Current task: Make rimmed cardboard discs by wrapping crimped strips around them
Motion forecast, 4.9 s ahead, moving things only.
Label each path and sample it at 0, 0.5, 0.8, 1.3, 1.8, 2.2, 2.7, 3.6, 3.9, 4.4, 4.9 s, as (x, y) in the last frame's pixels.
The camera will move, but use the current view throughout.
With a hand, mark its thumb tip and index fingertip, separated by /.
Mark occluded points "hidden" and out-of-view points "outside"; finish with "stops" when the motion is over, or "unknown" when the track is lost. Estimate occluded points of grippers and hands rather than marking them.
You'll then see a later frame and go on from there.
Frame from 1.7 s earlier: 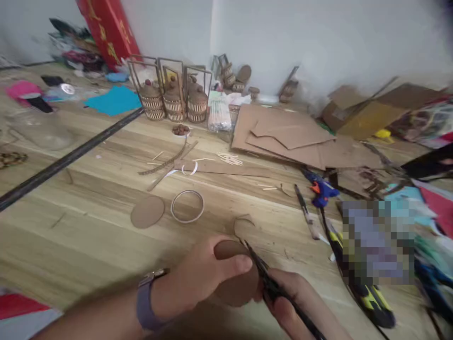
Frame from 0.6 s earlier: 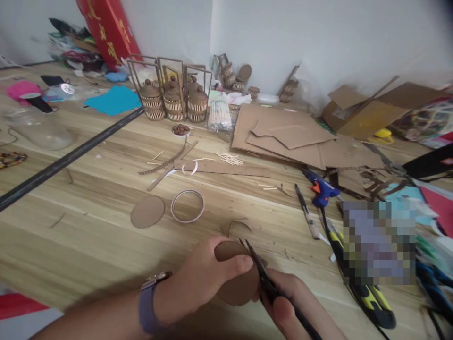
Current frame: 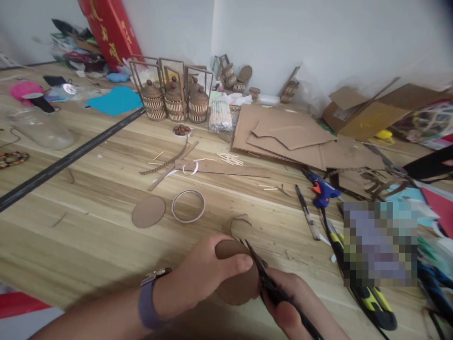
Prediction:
left hand: (256, 260)/(252, 264) (262, 267)/(262, 277) (257, 267)/(258, 267) (258, 267)/(257, 261) (263, 270)/(261, 273) (260, 272)/(260, 268) (262, 276)/(262, 279) (258, 266)/(254, 250) (259, 260)/(258, 249) (262, 266)/(266, 264) (263, 263)/(267, 277)
right hand: (287, 310)/(258, 305) (281, 306)/(261, 310) (282, 303)/(263, 312) (278, 310)/(266, 313) (281, 308)/(260, 308) (277, 307)/(266, 313) (281, 315)/(264, 310) (272, 313)/(262, 301) (254, 315)/(257, 287) (265, 307)/(259, 297) (270, 300)/(261, 305)

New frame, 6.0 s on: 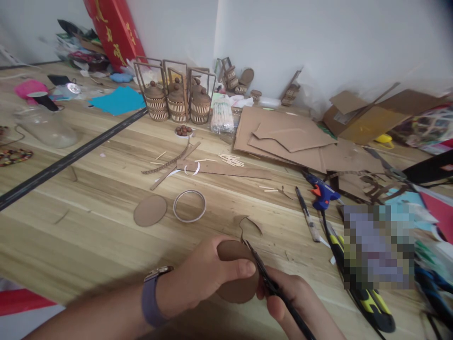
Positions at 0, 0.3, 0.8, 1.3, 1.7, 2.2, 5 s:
brown cardboard disc: (237, 272) (237, 272) (237, 274) (235, 275) (235, 277) (235, 275) (153, 216)
black scissors: (270, 283) (269, 282) (269, 282) (270, 283) (270, 284) (269, 283) (293, 229)
left hand: (267, 268)/(264, 280) (266, 271)/(262, 280) (268, 272)/(265, 281) (263, 275)/(264, 277) (264, 280)/(265, 280) (258, 277)/(257, 265) (166, 208)/(167, 207)
right hand: (270, 306)/(265, 306) (277, 311)/(260, 301) (270, 302)/(262, 306) (269, 309)/(260, 301) (268, 311)/(260, 303) (253, 299)/(265, 303) (282, 233)/(287, 228)

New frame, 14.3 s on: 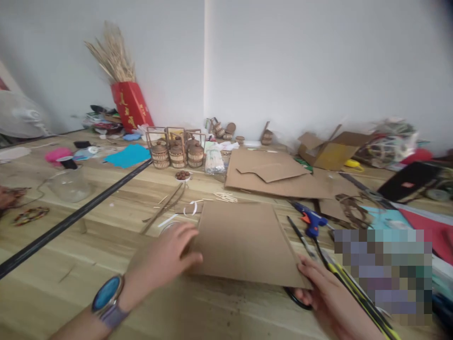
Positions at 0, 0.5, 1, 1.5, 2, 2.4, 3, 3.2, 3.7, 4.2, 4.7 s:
black scissors: (297, 295) (296, 274) (307, 253) (307, 253) (307, 253) (307, 253) (307, 253) (307, 253) (307, 253) (307, 253) (303, 235)
rectangular cardboard sheet: (242, 243) (249, 222) (252, 286) (253, 274) (253, 270) (258, 274) (253, 275) (242, 249) stops
wide flat cardboard strip: (181, 205) (181, 205) (181, 205) (216, 205) (216, 199) (224, 195) (259, 256) (274, 311) (259, 314) (255, 296) (253, 292)
left hand: (196, 251)/(197, 234) (201, 249)/(231, 229) (233, 328)/(246, 311) (210, 316)/(220, 272) (215, 306)/(230, 286) (221, 339)/(233, 282) (231, 319)/(229, 287) (227, 327)/(230, 278) (219, 305)/(222, 268) (215, 294)/(217, 262) (216, 293)/(219, 261)
right hand: (293, 263)/(290, 258) (293, 280)/(289, 268) unknown

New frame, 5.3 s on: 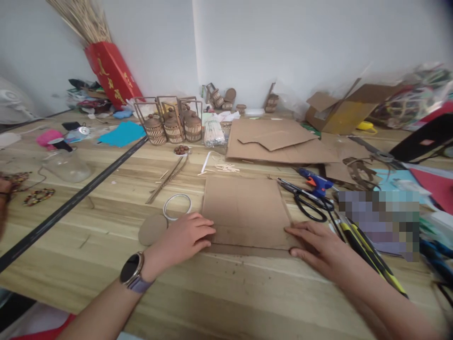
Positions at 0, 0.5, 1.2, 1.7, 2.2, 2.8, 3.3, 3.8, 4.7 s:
left hand: (211, 238)/(216, 235) (207, 246)/(213, 242) (203, 245)/(212, 243) (202, 245)/(214, 242) (202, 245)/(213, 242) (201, 243)/(210, 246) (204, 242)/(223, 242) (222, 241)/(248, 241) (224, 243)/(249, 242)
right hand: (291, 247)/(282, 231) (291, 252)/(284, 236) (304, 249)/(289, 235) (304, 249)/(289, 236) (304, 249)/(289, 240) stops

